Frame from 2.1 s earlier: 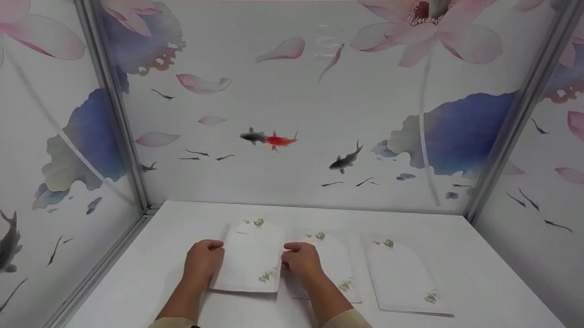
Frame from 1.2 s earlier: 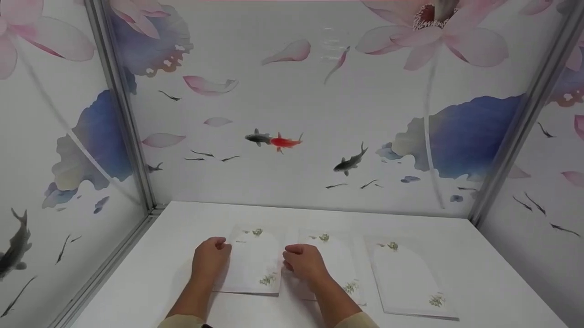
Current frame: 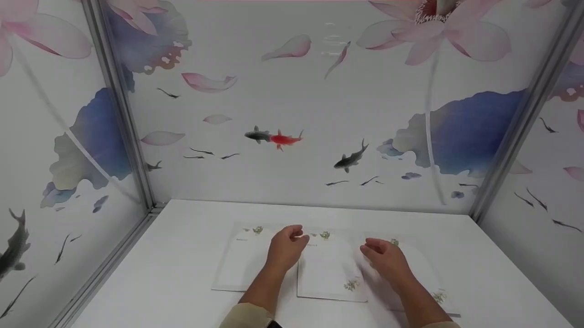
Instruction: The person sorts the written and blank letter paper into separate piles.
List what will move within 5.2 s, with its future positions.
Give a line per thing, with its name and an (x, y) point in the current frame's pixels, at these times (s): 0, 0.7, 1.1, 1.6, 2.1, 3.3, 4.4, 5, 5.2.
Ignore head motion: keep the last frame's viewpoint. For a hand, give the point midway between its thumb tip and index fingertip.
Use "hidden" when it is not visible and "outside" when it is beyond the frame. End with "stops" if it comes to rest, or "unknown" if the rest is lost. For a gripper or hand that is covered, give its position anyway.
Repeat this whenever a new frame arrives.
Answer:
written floral letter paper: (331, 263) (331, 263) (331, 263) (331, 263) (332, 261) (330, 263) (328, 261) (289, 253) (275, 253)
left hand: (309, 231) (319, 246) (318, 249) (322, 270) (320, 266) (306, 247) (301, 249) (266, 240) (251, 240)
right hand: (366, 243) (358, 248) (355, 253) (349, 272) (351, 268) (363, 255) (361, 259) (323, 249) (309, 248)

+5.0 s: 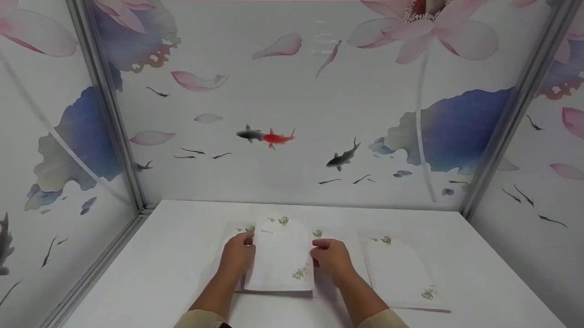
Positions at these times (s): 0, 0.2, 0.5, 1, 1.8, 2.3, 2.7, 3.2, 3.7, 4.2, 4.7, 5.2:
written floral letter paper: (282, 252) (267, 253) (248, 253) (243, 258) stops
left hand: (258, 239) (243, 239) (225, 241) (221, 245) (245, 235) (284, 232) (304, 234) (310, 244) (318, 259) (317, 270) (316, 268) (314, 264)
right hand: (316, 247) (301, 247) (287, 248) (281, 253) (293, 244) (330, 238) (349, 240) (345, 244) (340, 261) (340, 270) (341, 268) (343, 266)

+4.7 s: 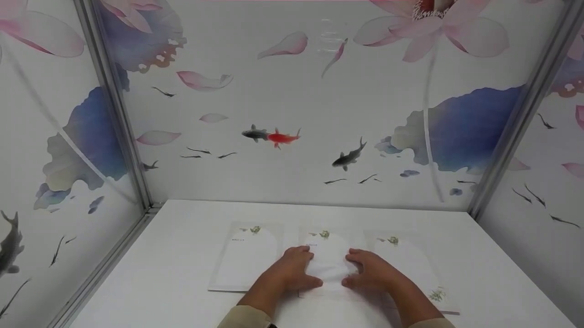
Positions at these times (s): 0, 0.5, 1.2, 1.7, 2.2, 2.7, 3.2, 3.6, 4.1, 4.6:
written floral letter paper: (330, 261) (330, 259) (330, 259) (333, 260) (331, 254) (323, 249) (289, 250) (266, 254) (252, 257) (251, 258)
left hand: (322, 268) (320, 264) (318, 258) (305, 244) (303, 243) (296, 239) (265, 238) (242, 240) (230, 243) (226, 243)
right hand: (347, 268) (349, 267) (349, 262) (363, 251) (364, 247) (357, 244) (325, 244) (302, 246) (286, 250) (285, 250)

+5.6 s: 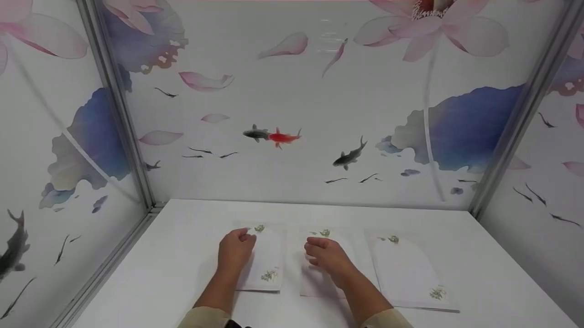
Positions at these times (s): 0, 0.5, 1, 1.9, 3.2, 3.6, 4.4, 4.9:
left hand: (255, 233) (292, 234) (310, 237) (321, 259) (320, 266) (317, 256) (303, 250) (302, 245)
right hand: (310, 243) (352, 242) (361, 244) (351, 264) (353, 268) (356, 259) (363, 258) (364, 252)

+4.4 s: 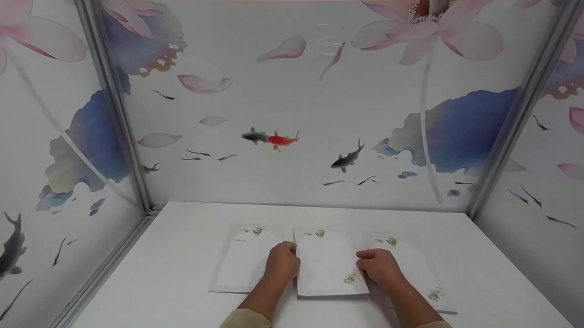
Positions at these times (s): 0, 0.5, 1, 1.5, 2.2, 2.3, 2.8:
blank floral letter paper: (328, 261) (329, 255) (343, 250) (384, 256) (404, 271) (405, 271) hidden
left hand: (301, 252) (301, 247) (315, 248) (353, 258) (379, 272) (379, 273) unknown
right hand: (361, 260) (362, 254) (377, 250) (417, 255) (438, 269) (437, 272) unknown

